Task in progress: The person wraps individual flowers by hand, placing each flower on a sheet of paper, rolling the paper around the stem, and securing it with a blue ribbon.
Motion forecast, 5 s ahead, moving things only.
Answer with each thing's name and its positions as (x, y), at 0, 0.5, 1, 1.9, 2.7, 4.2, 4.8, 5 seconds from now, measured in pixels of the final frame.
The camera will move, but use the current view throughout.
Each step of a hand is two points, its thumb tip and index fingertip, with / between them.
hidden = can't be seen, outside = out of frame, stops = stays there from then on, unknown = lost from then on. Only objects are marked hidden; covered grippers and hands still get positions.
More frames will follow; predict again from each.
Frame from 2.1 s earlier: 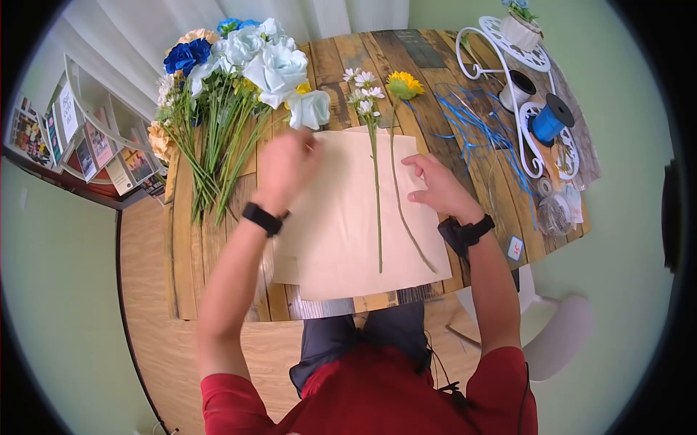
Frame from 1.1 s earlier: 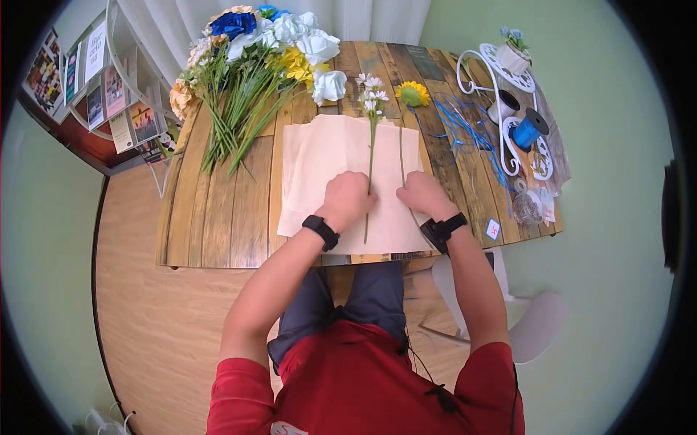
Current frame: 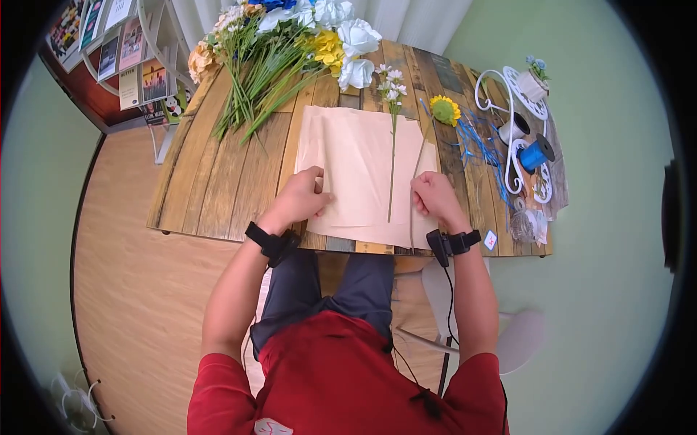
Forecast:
white daisy stem: (393, 130) (393, 130) (389, 130) (370, 132) (376, 133) (383, 134) stops
yellow sunflower stem: (417, 163) (399, 158) (392, 147) (378, 147) (382, 143) stops
left hand: (331, 198)/(325, 181) (348, 178)/(336, 161) (377, 189)/(364, 191) (356, 187)/(347, 187) (361, 188)/(348, 189) (290, 80)/(284, 78) (323, 109)/(307, 110) (326, 144)/(309, 144)
right hand: (413, 183)/(414, 191) (393, 179)/(397, 186) (387, 166)/(391, 176) (403, 179)/(421, 172) (420, 173)/(429, 182) (391, 146)/(405, 153) (378, 150)/(390, 155) (380, 149)/(390, 154)

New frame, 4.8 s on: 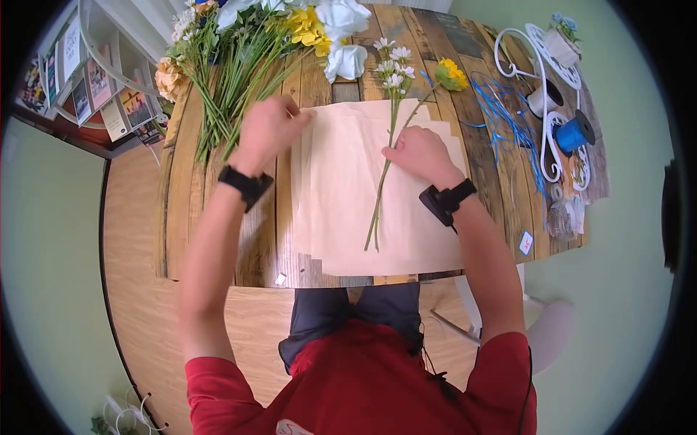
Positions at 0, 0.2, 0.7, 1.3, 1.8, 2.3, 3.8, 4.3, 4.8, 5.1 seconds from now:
pale blue rose bunch: (305, 50) (305, 50) (305, 50) (303, 61) (307, 54) (264, 38) (337, 55) (271, 14) outside outside
left hand: (310, 115)/(292, 119) (323, 158)/(302, 159) (321, 151)/(313, 162) (252, 131)/(239, 120) (249, 116)/(243, 124) (236, 109)/(243, 116) (280, 107)/(268, 108) (233, 26)/(225, 46) (218, 22)/(228, 42) (223, 4)/(238, 22)
right hand: (388, 153)/(405, 154) (392, 151)/(405, 153) (391, 141)/(407, 156) (398, 131)/(406, 150) (398, 134)/(403, 150) (401, 136)/(404, 149) (407, 138)/(406, 149) stops

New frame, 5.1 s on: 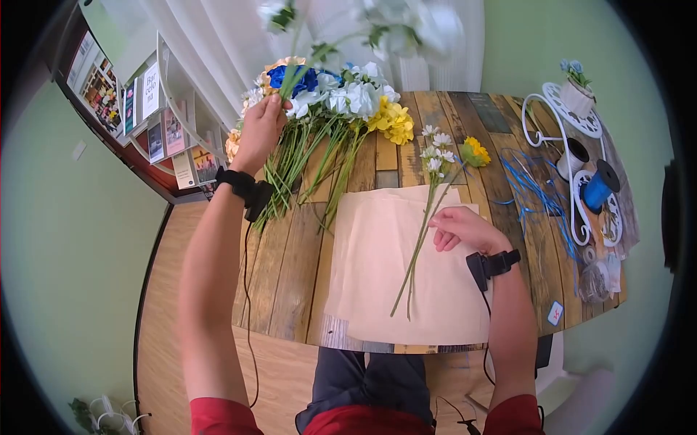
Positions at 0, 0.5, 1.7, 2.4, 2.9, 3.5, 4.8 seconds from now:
green hydrangea stem: hidden hidden hidden hidden hidden (375, 82) (329, 90)
pale blue rose bunch: (332, 38) (290, 92) (292, 92) (292, 92) (292, 92) hidden hidden
yellow flower bunch: (372, 128) (372, 128) (364, 107) (385, 132) (378, 101) (353, 67) (280, 107)
left hand: (281, 98)/(293, 114) (269, 136)/(272, 148) (338, 127)/(332, 135) (363, 171)/(342, 162) (352, 140)/(351, 143) (333, 124)/(333, 121) (283, 157)/(259, 141)

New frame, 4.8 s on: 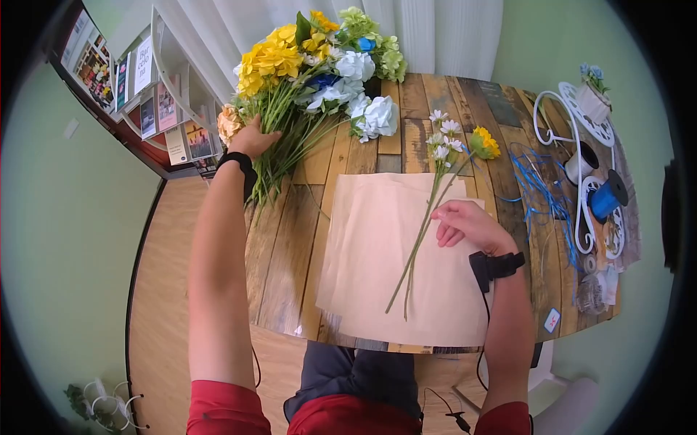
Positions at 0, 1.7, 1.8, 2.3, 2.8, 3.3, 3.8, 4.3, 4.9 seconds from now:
green hydrangea stem: (332, 65) (270, 1) (264, 11) (303, 55) (336, 77) (336, 77) (336, 77) (336, 93) (319, 114)
pale blue rose stem: (357, 117) (357, 117) (357, 117) (357, 117) (357, 117) (351, 110) (349, 125) (342, 115) (335, 146)
left hand: (278, 135)/(254, 117) (224, 99)/(228, 101) (228, 118)/(232, 121) (249, 147)/(237, 145) (287, 139)/(281, 129) (297, 152)/(295, 148) (297, 156)/(288, 155) (291, 158)/(292, 167) (286, 175)/(282, 187)

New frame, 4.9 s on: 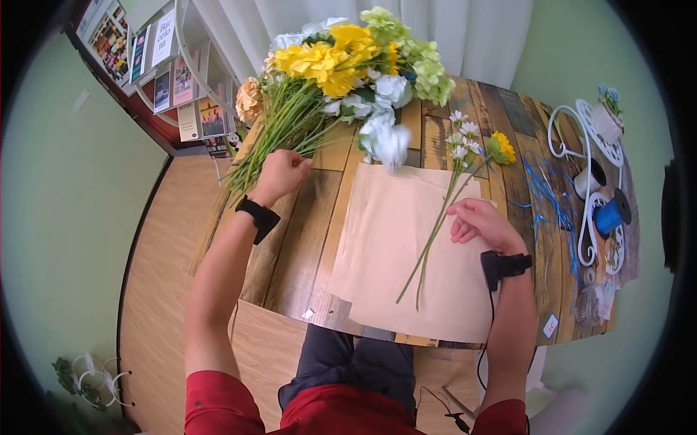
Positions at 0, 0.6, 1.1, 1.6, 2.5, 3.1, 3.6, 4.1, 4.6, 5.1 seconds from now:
green hydrangea stem: (365, 98) (275, 100) (378, 133) (542, 179) (457, 157) (423, 187) stops
patterned wrapping paper sheet: (414, 248) (414, 248) (414, 248) (414, 248) (414, 248) (414, 248) (414, 248) (414, 248) (429, 247) (430, 246)
pale blue rose stem: (368, 133) (317, 143) (317, 143) (370, 137) (358, 132) stops
left hand: (307, 158)/(301, 170) (257, 153)/(258, 156) (325, 199)/(327, 202) (380, 162)/(385, 146) (420, 164)/(409, 157) (413, 229)/(395, 226) (290, 204)/(282, 203) (326, 215)/(318, 212) (374, 223)/(358, 217) (372, 215)/(360, 210)
right hand: (458, 207)/(450, 216) (364, 158)/(368, 171) (436, 69)/(417, 72) (567, 77)/(543, 64) (477, 91)/(459, 90) (490, 188)/(494, 196) (492, 246)/(507, 238) (489, 248)/(502, 242) (483, 237)/(489, 250) (494, 212)/(490, 218)

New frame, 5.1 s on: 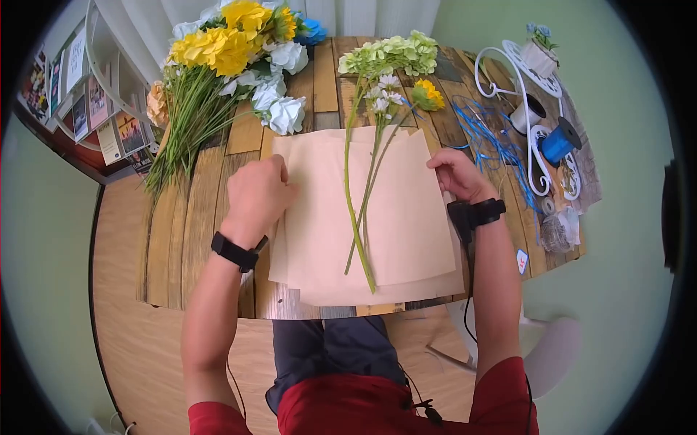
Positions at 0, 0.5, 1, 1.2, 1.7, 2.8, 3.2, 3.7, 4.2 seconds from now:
white daisy stem: (375, 156) (385, 159) (419, 132) (319, 82) (199, 71) hidden hidden hidden hidden
yellow sunflower stem: (378, 166) (382, 170) (416, 153) (331, 105) (224, 92) hidden hidden hidden hidden
patterned wrapping paper sheet: (368, 207) (367, 207) (360, 211) (356, 208) (360, 209) (360, 207) (354, 206) (378, 205) (383, 208)
left hand: (296, 186)/(282, 184) (378, 187)/(360, 187) (398, 168)/(407, 165) (305, 124)/(317, 111) (182, 98)/(184, 103) (291, 197)/(279, 186) (280, 188)/(272, 196) (359, 171)/(351, 187) (352, 209)/(354, 174)
right hand: (430, 157)/(426, 163) (430, 169)/(429, 178) (429, 170)/(428, 178) (428, 171)/(426, 179) (428, 169)/(426, 179) (430, 163)/(424, 174) (424, 169)/(424, 182) (419, 170)/(419, 182) (418, 171)/(416, 182)

